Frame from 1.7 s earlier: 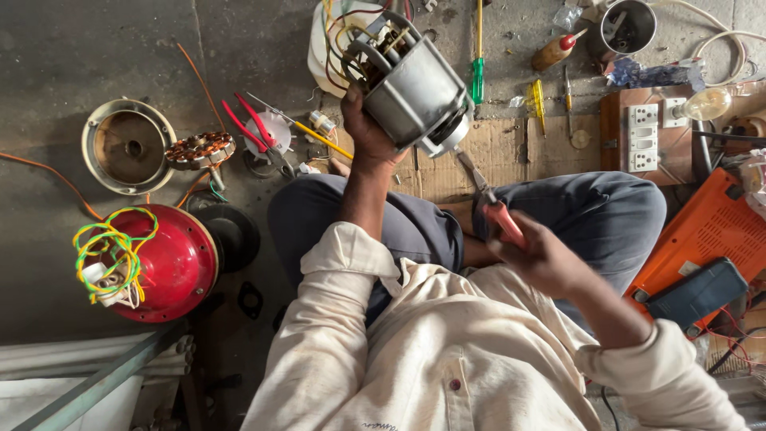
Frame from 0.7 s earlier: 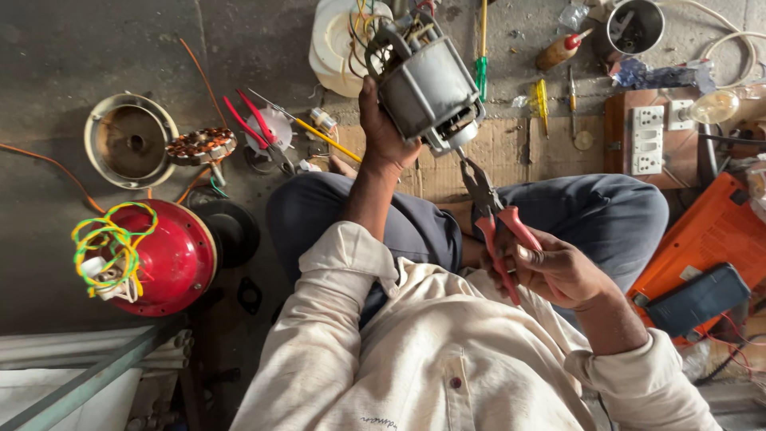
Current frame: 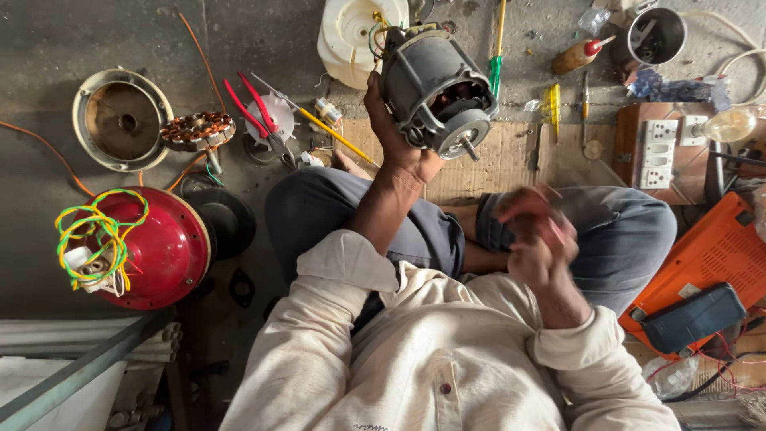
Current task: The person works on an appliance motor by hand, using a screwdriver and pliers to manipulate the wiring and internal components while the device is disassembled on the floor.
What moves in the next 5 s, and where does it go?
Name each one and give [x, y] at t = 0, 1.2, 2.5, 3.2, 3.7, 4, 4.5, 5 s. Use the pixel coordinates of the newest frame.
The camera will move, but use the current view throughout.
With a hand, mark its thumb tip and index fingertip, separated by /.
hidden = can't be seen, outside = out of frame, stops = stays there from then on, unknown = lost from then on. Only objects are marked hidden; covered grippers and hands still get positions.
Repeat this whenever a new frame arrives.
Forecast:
silver electric motor with coloured wires: [437, 84] [439, 83] [442, 97] [497, 149] [502, 167] [515, 160] [522, 157] [476, 118]
combination pliers with orange-red handles: [539, 218] [471, 197] hidden hidden [556, 141] stops
left hand: [371, 76]/[426, 51] [373, 74]/[425, 52] [393, 94]/[427, 70] [510, 204]/[480, 117] [503, 188]/[484, 127] [509, 205]/[497, 119] [517, 209]/[494, 113] [496, 166]/[471, 95]
right hand: [510, 216]/[496, 207] [478, 218]/[481, 206] [453, 152]/[496, 110] [545, 144]/[505, 122] [544, 145]/[495, 114] [538, 142]/[491, 120] [528, 142]/[484, 131] [534, 133]/[494, 127]

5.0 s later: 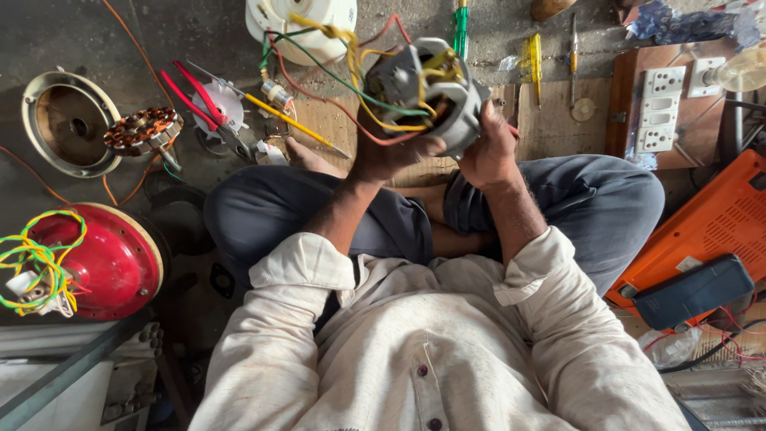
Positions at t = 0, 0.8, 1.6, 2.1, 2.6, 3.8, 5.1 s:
silver electric motor with coloured wires: [425, 96] [451, 131] [427, 160] [425, 161] [427, 167] [430, 168] [243, 59]
combination pliers with orange-red handles: [510, 129] hidden [564, 238] [523, 323] [617, 202] [655, 213] [473, 104]
left hand: [441, 157]/[411, 70] [457, 205]/[402, 110] [443, 218]/[379, 114] [394, 166]/[378, 100] [421, 196]/[383, 114] [416, 186]/[399, 99] [270, 99]/[242, 58]
right hand: [498, 105]/[455, 98] [477, 149]/[480, 116] [573, 277]/[545, 203] [575, 327]/[513, 267] [607, 266]/[582, 191] [633, 251]/[610, 184] [425, 301]/[405, 271]

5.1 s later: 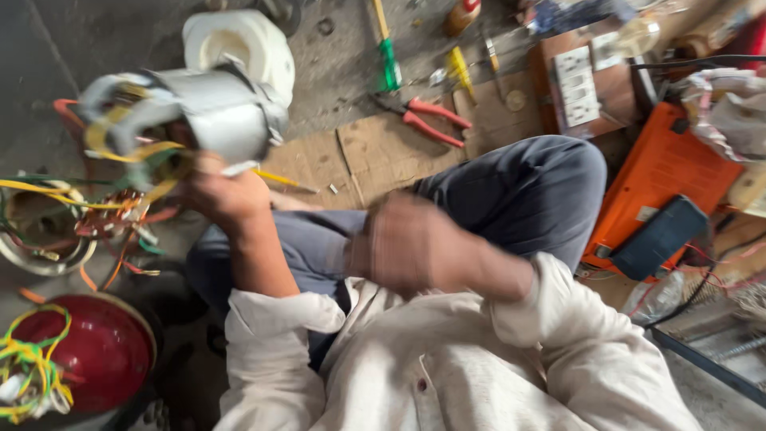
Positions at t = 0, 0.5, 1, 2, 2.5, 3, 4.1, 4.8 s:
silver electric motor with coloured wires: [191, 120] [109, 147] [127, 143] [253, 130] [227, 141] hidden [328, 118] [363, 122]
white plastic mixer housing: [242, 50] [242, 50] [242, 50] [242, 50] [353, 117] [368, 112] [388, 138] [388, 138]
left hand: [222, 148]/[191, 120] [97, 183]/[97, 149] [119, 155]/[104, 146] [285, 130]/[239, 118] [233, 137]/[196, 133] unknown
right hand: [401, 291]/[374, 267] [385, 362]/[368, 355] [271, 102]/[247, 85] [411, 127]/[422, 101] [387, 151]/[385, 122] [401, 144]/[398, 119] [404, 108]/[398, 87] [374, 108]/[369, 99]

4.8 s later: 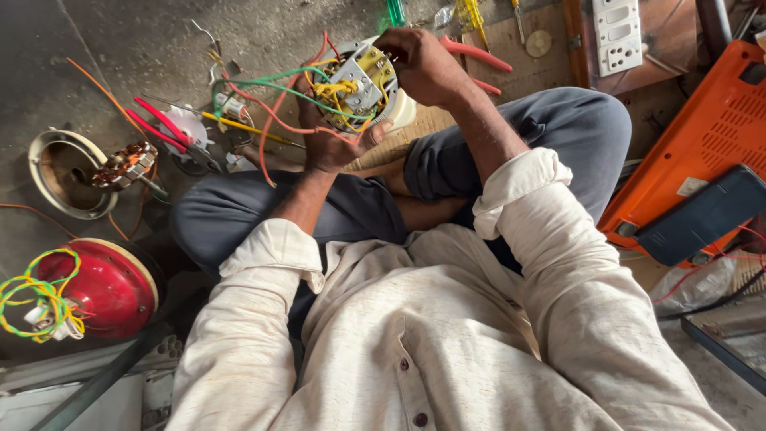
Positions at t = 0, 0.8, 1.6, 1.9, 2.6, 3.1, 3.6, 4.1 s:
silver electric motor with coloured wires: [359, 84] [352, 78] [330, 88] [339, 83] [306, 73] [314, 76] [316, 86] [327, 86]
white plastic mixer housing: [393, 102] [393, 102] [389, 98] [378, 97] [389, 101] [396, 99] [378, 93] [360, 101]
left hand: [388, 129]/[321, 65] [290, 96]/[304, 84] [311, 114]/[283, 77] [362, 130]/[309, 66] [308, 113]/[267, 59] [312, 118]/[271, 61] [345, 130]/[319, 84] [353, 132]/[312, 67]
right hand: [377, 66]/[371, 54] [377, 28]/[375, 31] [384, 51]/[387, 44] [385, 97]/[396, 87] [388, 86]/[390, 87] [385, 89]/[384, 86] [378, 81]/[392, 71] [453, 71]/[465, 53]

